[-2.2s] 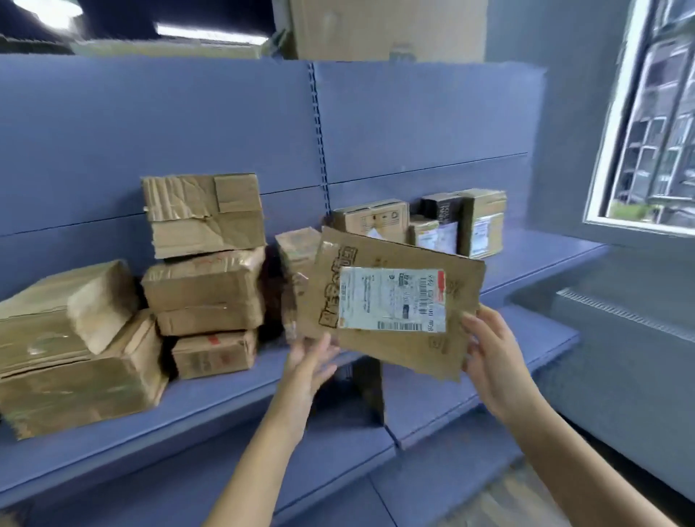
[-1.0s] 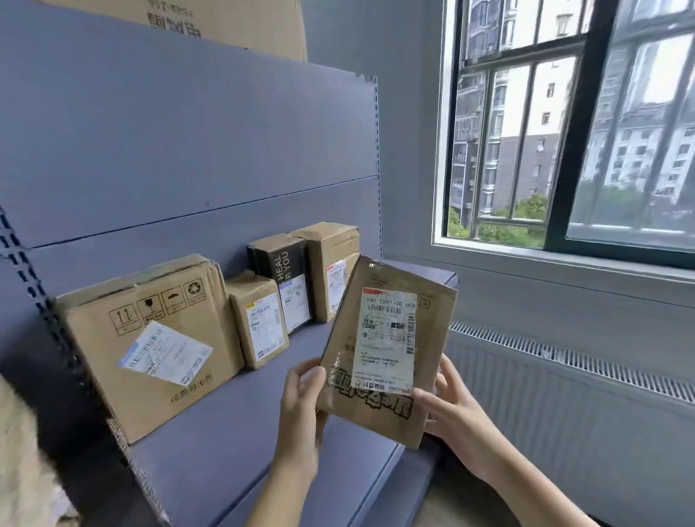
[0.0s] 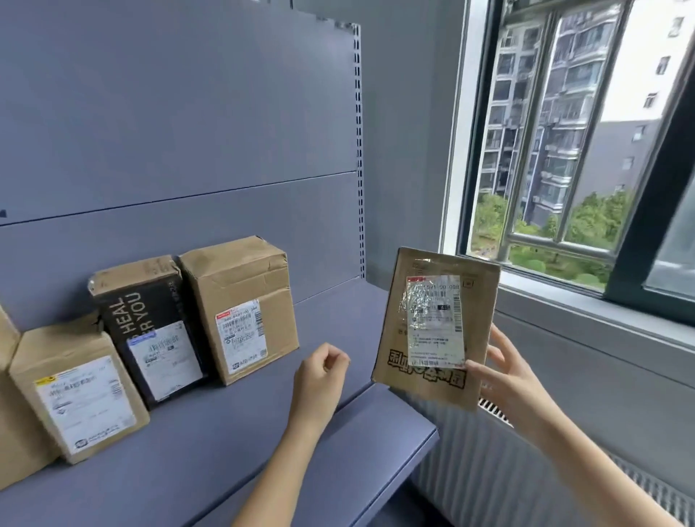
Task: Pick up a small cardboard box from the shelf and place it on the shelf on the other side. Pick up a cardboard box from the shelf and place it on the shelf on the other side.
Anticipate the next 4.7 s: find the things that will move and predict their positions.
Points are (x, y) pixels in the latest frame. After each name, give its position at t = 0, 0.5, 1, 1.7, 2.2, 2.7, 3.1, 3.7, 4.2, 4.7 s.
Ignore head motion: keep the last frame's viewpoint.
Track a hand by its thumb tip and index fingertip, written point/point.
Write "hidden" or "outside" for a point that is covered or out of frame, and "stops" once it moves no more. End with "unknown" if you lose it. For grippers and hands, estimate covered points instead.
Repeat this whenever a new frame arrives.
flat cardboard box with red-marked label: (437, 327) (375, 293) (335, 285) (330, 273) (311, 268) (308, 269) (323, 263) (328, 270) hidden hidden
left hand: (344, 356)/(346, 367) (312, 327)/(319, 332) (311, 333)/(321, 330) (320, 327)/(318, 322) (311, 317)/(304, 317) (305, 317)/(294, 317) (315, 311)/(316, 307) (215, 426)/(226, 425) unknown
right hand: (465, 367)/(473, 319) (399, 318)/(408, 278) (354, 309)/(351, 276) (339, 318)/(339, 316) (322, 315)/(315, 314) (318, 307)/(311, 309) (322, 311)/(313, 314) (242, 404)/(234, 411) unknown

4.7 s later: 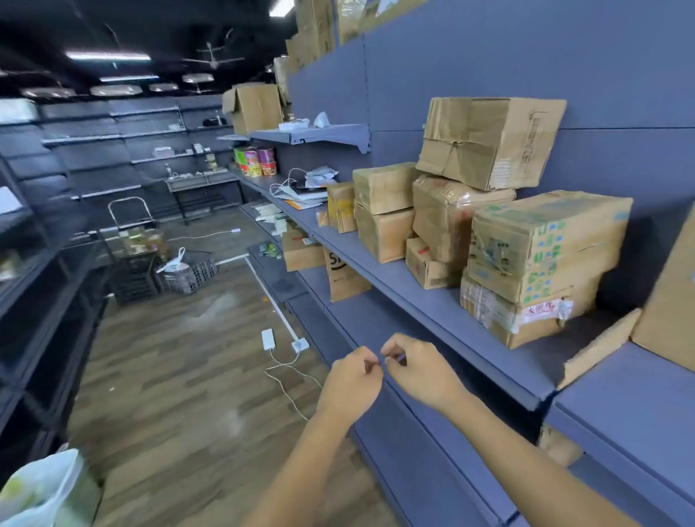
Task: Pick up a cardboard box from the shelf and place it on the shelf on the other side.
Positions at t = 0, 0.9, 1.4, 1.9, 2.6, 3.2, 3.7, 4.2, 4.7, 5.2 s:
cardboard box with yellow tape: (341, 206) (341, 206) (341, 206) (341, 206) (346, 197) (316, 180) (307, 186) (303, 234) (314, 204) (343, 198)
left hand: (373, 369)/(382, 373) (332, 253)/(335, 256) (333, 239)/(335, 242) (338, 210)/(341, 211) (343, 195)/(344, 174) (284, 191)/(293, 183) (268, 187)/(292, 193) (290, 207)/(318, 195) (295, 192)/(311, 186) (311, 192)/(328, 197)
right hand: (390, 361)/(383, 359) (347, 253)/(344, 252) (345, 245)/(347, 240) (350, 235)/(351, 234) (336, 237)/(330, 234) (295, 197)/(326, 199) (291, 195)/(322, 181) (299, 206)/(310, 200) (302, 177)/(351, 168) (308, 220)/(341, 204)

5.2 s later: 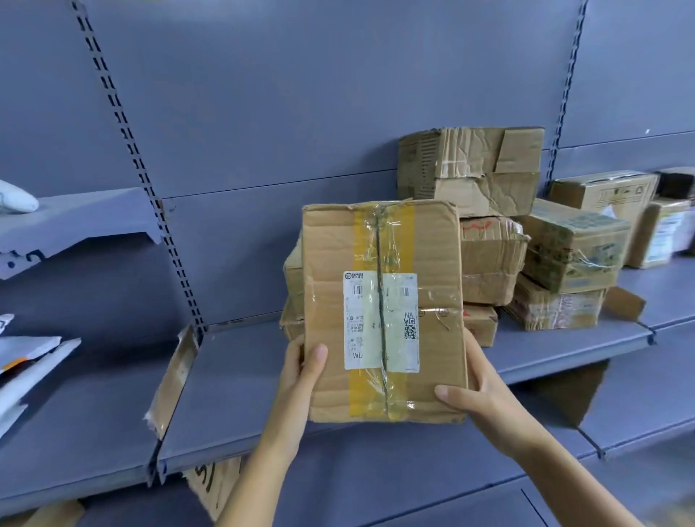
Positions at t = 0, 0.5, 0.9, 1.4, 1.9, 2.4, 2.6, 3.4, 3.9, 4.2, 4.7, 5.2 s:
cardboard box with yellow tape: (383, 311) (566, 325) outside outside outside outside outside outside outside outside outside outside
left hand: (327, 343)/(329, 331) (435, 351)/(453, 356) (647, 346)/(665, 361) outside outside outside outside outside outside outside outside outside
right hand: (431, 392)/(431, 316) (631, 427)/(619, 348) outside outside outside outside outside outside outside outside outside outside

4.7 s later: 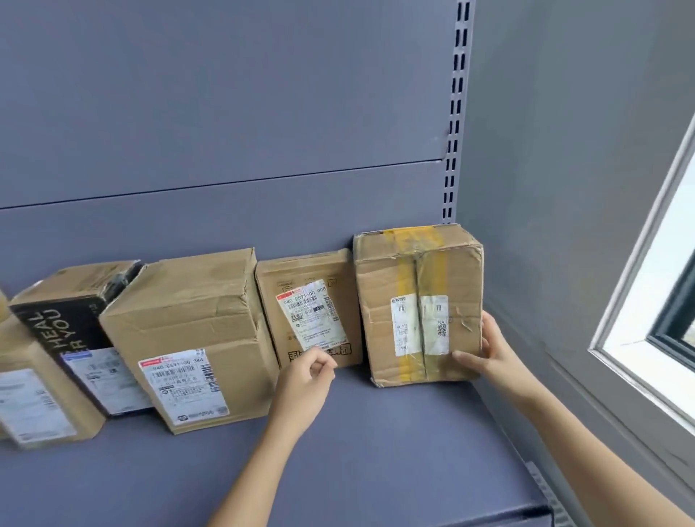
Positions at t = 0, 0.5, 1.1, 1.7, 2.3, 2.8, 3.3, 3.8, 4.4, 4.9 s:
left hand: (328, 367)/(337, 370) (328, 350)/(337, 355) (325, 355)/(335, 358) (163, 417)/(174, 424) outside unknown
right hand: (454, 357)/(459, 309) (429, 337)/(448, 309) (435, 341)/(471, 307) (260, 396)/(247, 398) outside unknown

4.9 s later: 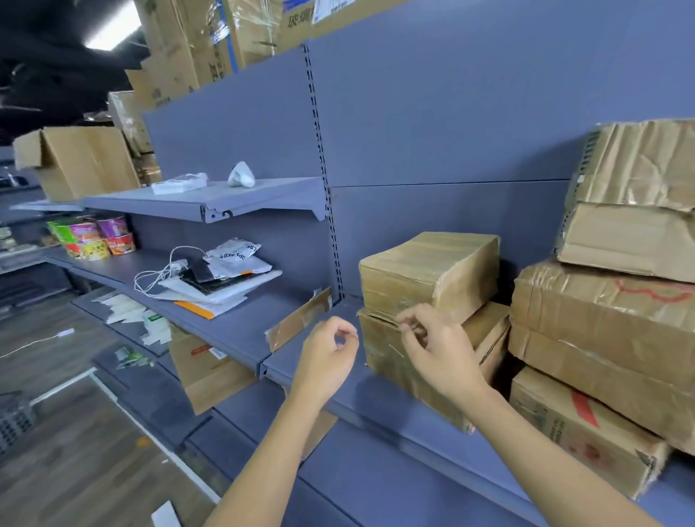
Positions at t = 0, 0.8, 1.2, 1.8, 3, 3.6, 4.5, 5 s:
small cardboard box with orange-marked label: (430, 278) (392, 278) (354, 279) (425, 345) outside hidden hidden outside
left hand: (352, 332)/(359, 333) (341, 290)/(343, 259) (275, 264)/(301, 235) (344, 332)/(365, 267) outside unknown
right hand: (405, 326)/(397, 325) (379, 295)/(430, 246) (301, 316)/(399, 240) (412, 331)/(426, 300) unknown

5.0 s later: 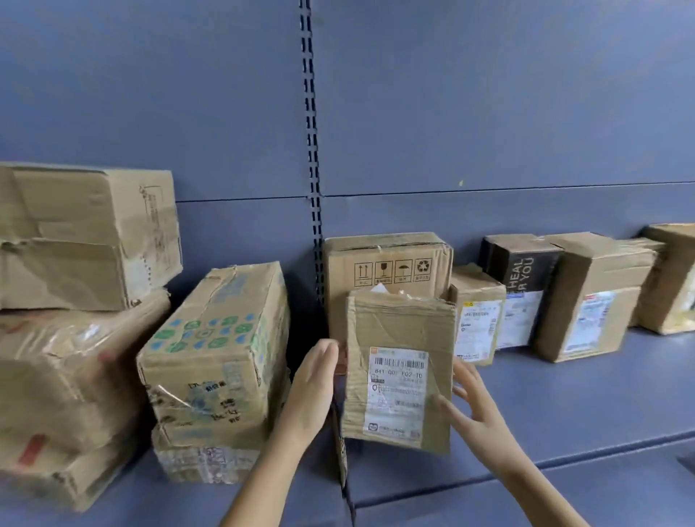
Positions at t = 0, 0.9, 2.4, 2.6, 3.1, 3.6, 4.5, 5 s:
small cardboard box with orange-marked label: (399, 368) (381, 355) hidden hidden hidden hidden hidden hidden
left hand: (339, 339)/(354, 352) (352, 355)/(346, 365) outside outside outside outside outside outside
right hand: (433, 394)/(431, 354) (412, 386)/(406, 366) outside outside outside outside outside outside

